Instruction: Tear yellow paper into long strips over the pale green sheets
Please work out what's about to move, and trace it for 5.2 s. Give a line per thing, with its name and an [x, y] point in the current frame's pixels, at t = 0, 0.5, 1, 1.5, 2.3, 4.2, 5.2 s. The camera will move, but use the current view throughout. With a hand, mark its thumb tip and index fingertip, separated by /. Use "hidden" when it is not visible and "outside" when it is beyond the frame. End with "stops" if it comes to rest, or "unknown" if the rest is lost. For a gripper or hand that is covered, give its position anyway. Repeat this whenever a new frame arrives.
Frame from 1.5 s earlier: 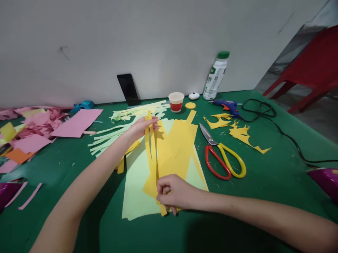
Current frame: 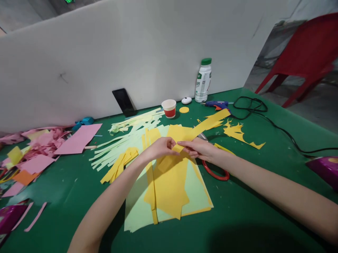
wide yellow paper strip: [190, 136] [177, 139] [163, 179] [152, 170] [178, 158] [167, 165] [184, 160]
left hand: [181, 153]/[176, 148] [159, 162]/[153, 166] [175, 172]/[174, 180] [177, 169]/[165, 179] [184, 164]/[184, 152] [185, 173]/[190, 162] [181, 167]/[187, 164]
right hand: [177, 142]/[177, 148] [193, 120]/[204, 132] [182, 147]/[183, 154] [185, 149]/[197, 169] [181, 155]/[186, 169] unknown

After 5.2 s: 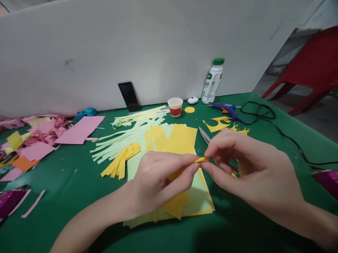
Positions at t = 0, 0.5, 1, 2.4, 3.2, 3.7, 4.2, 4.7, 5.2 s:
wide yellow paper strip: [199, 161] [192, 164] [190, 169] [169, 191] [157, 183] [162, 184] [153, 190] [150, 184] [157, 186]
left hand: [197, 168]/[202, 166] [198, 168]/[203, 162] [205, 174]/[206, 167] [197, 162]/[198, 164] [198, 156]/[200, 162] [197, 156]/[203, 166] [202, 178]/[201, 191] [192, 169]/[193, 177] [185, 173]/[184, 187]
right hand: [203, 160]/[208, 165] [202, 158]/[207, 166] [201, 162]/[204, 170] [200, 163]/[205, 171] [202, 146]/[211, 157] [202, 147]/[211, 156] [195, 171]/[209, 182] [204, 155]/[215, 163] [206, 160]/[225, 168]

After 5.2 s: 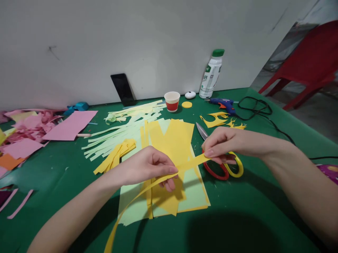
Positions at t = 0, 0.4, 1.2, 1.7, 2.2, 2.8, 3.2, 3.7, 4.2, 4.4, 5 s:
wide yellow paper strip: [151, 185] [158, 184] [175, 168] [181, 154] [188, 149] [191, 145] [207, 128] [212, 118] [223, 114] [223, 115] [224, 124]
left hand: [181, 171]/[180, 186] [179, 174]/[178, 188] [180, 163]/[174, 178] [188, 168]/[186, 177] [183, 166]/[179, 189] [181, 166]/[179, 188] [178, 161]/[178, 182] [176, 161]/[175, 182] [173, 157]/[172, 176] [171, 154]/[169, 176] [173, 156]/[173, 156]
right hand: [203, 157]/[223, 166] [212, 156]/[237, 167] [181, 164]/[178, 161] [178, 157]/[178, 157] [177, 164]/[181, 163] [188, 146]/[197, 152] [207, 122]/[223, 131] [179, 155]/[177, 147] [199, 128]/[209, 138] [208, 121]/[222, 131] [186, 147]/[187, 148]

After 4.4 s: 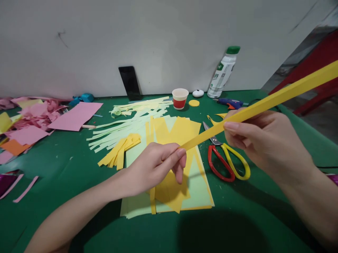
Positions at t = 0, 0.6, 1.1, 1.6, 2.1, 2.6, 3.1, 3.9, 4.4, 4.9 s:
wide yellow paper strip: [248, 112] [250, 123] [247, 154] [248, 155] [257, 136] [247, 150] [239, 162] [235, 132] [231, 141] [233, 124]
left hand: [184, 151]/[181, 173] [186, 153]/[186, 153] [181, 158]/[185, 161] [175, 147]/[176, 148] [166, 128]/[168, 130] [190, 166]/[192, 159] [185, 158]/[190, 159] [184, 150]/[188, 154] [184, 156]/[187, 171] [178, 154]/[182, 168]
right hand: [226, 119]/[243, 131] [202, 145]/[203, 146] [186, 157]/[192, 164] [195, 151]/[205, 160] [210, 139]/[222, 149] [193, 155]/[205, 164] [190, 158]/[199, 166] [197, 148]/[200, 149] [195, 153]/[196, 157] [221, 131]/[224, 127]

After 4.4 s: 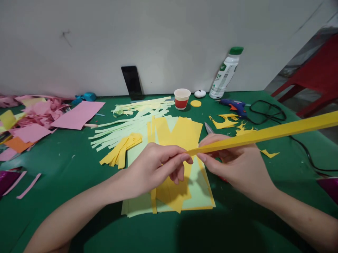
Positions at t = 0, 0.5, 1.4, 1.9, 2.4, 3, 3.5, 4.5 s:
wide yellow paper strip: [235, 141] [237, 124] [228, 128] [210, 140] [211, 144] [220, 143] [219, 148] [197, 152]
left hand: [186, 156]/[190, 171] [181, 154]/[185, 168] [187, 156]/[185, 176] [189, 157]/[186, 177] [190, 163]/[184, 183] stops
right hand: [198, 153]/[199, 157] [225, 131]/[228, 127] [203, 150]/[202, 147] [190, 166]/[185, 162] [198, 160]/[197, 160] [192, 164]/[193, 162] [193, 167]/[191, 167] [201, 153]/[202, 156]

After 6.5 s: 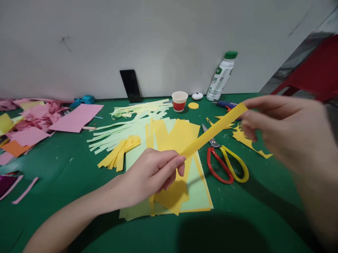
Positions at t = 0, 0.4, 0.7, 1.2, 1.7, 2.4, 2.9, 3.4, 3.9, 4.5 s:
wide yellow paper strip: [183, 156] [186, 161] [190, 165] [187, 160] [186, 159] [190, 160] [189, 162] [190, 162] [189, 160] [184, 149]
left hand: [183, 159]/[179, 182] [184, 163]/[183, 182] [186, 172]/[175, 178] [182, 166]/[178, 183] [182, 164]/[174, 187] [186, 164]/[178, 188] [184, 165]/[175, 191] [187, 166]/[176, 191] [185, 165]/[174, 191] [185, 152]/[182, 177]
right hand: [236, 118]/[232, 116] [186, 164]/[187, 171] [187, 166]/[186, 169] [210, 147]/[211, 150] [232, 133]/[235, 132] [193, 164]/[188, 166] [236, 124]/[236, 124] [205, 156]/[203, 153] [232, 127]/[233, 125] [217, 129]/[211, 132]

